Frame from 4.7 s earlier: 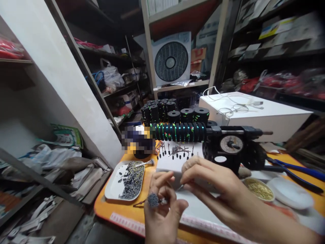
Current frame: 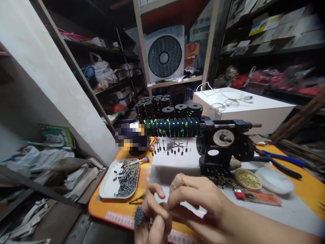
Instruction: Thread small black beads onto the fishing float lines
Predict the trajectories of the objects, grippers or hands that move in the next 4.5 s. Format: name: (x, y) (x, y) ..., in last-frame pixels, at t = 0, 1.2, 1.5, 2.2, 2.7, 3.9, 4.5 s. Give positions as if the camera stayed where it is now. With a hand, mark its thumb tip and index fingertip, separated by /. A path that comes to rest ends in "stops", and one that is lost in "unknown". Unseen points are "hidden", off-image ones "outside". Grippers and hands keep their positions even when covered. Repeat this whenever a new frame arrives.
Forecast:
bundle of gray bead stoppers: (139, 216) (101, 187) (112, 178) (113, 176) (107, 170) (130, 220) (132, 221)
left hand: (163, 207)/(162, 221) (111, 181)/(118, 180) (114, 180)/(116, 180) (118, 179)/(117, 173) (113, 170)/(112, 164) (159, 214)/(157, 213) (164, 220)/(159, 208)

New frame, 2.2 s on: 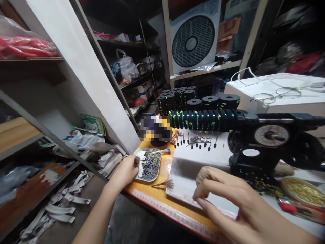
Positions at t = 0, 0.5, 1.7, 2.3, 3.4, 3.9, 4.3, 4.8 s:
bundle of gray bead stoppers: (137, 161) (132, 155) (157, 198) (159, 199) (161, 211) (162, 217) (164, 223) (157, 199)
small black bead sleeve: hidden hidden (183, 200) (186, 203) (191, 206) (196, 209) (193, 206) (200, 203)
left hand: (141, 164)/(140, 159) (137, 156)/(136, 151) (184, 199)/(182, 198) (191, 205)/(184, 194) (196, 209)/(189, 208) (197, 212)/(192, 211) (195, 209)/(188, 205) (182, 203)/(183, 208)
right hand: (203, 196)/(204, 210) (202, 194)/(202, 207) (210, 212)/(213, 229) (212, 212)/(207, 232) (209, 207)/(202, 218) (213, 212)/(215, 230) (206, 208)/(204, 221) (205, 206)/(199, 215)

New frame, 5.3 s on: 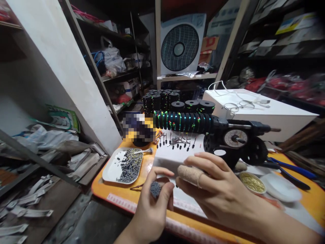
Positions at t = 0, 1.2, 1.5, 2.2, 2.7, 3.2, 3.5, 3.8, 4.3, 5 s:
bundle of gray bead stoppers: (155, 190) (142, 194) (139, 195) (168, 179) (174, 181) (172, 175) (169, 192) (173, 198) (163, 182) (166, 189)
right hand: (188, 181)/(177, 186) (177, 211)/(160, 197) (184, 211)/(182, 224) (182, 177)/(180, 185) (182, 181)/(177, 184) (185, 181)/(184, 188) (188, 186)/(181, 190) (187, 189)/(180, 192) (189, 189)/(183, 195) (185, 190)/(180, 197)

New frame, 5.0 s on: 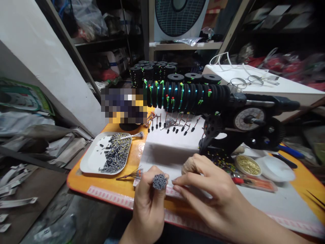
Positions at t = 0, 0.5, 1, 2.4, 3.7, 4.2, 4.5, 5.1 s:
bundle of gray bead stoppers: (159, 182) (162, 189) (166, 203) (147, 185) (158, 214) (124, 183) (146, 187) (150, 186)
wire bundle with orange and gray beads: (131, 176) (131, 176) (131, 176) (131, 176) (131, 176) (149, 173) (164, 171) (167, 172)
left hand: (160, 181)/(166, 186) (162, 187)/(170, 189) (162, 194)/(168, 190) (169, 179)/(171, 182) (182, 204)/(179, 223) (131, 177)/(136, 178) (164, 173)/(165, 182) (177, 175)/(175, 177)
right hand: (182, 182)/(176, 191) (184, 185)/(177, 194) (181, 191)/(174, 192) (192, 187)/(180, 193) outside/(184, 217) (182, 192)/(172, 197) (184, 182)/(175, 186) (191, 176)/(190, 185)

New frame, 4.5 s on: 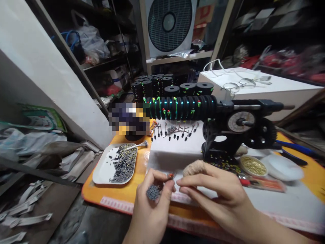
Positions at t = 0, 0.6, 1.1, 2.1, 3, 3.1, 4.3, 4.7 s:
bundle of gray bead stoppers: (153, 193) (157, 192) (146, 198) (136, 216) (168, 182) (169, 181) (154, 188) (168, 190)
wire bundle with orange and gray beads: (169, 177) (172, 177) (161, 182) hidden (155, 173) stops
left hand: (168, 179)/(170, 187) (180, 179)/(179, 182) (168, 184)/(170, 191) (147, 183)/(149, 188) (179, 184)/(185, 188) (180, 182)/(185, 189) (162, 186)/(167, 197) (174, 186)/(178, 199)
right hand: (186, 186)/(178, 189) (192, 179)/(191, 188) (194, 178)/(187, 182) (197, 182)/(196, 189) (194, 181)/(189, 186) (192, 182)/(187, 186) (190, 188)/(183, 193) (190, 188)/(183, 192)

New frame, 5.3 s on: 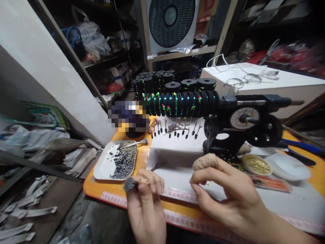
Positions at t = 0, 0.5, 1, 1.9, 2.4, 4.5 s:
bundle of gray bead stoppers: (130, 184) (92, 154) (107, 153) (158, 171) (158, 173) (139, 181)
left hand: (145, 182)/(153, 195) (105, 151)/(104, 150) (116, 153)/(115, 150) (188, 183)/(179, 193) (189, 183)/(179, 188) (167, 179)/(164, 175)
right hand: (197, 185)/(195, 192) (185, 195)/(179, 201) unknown

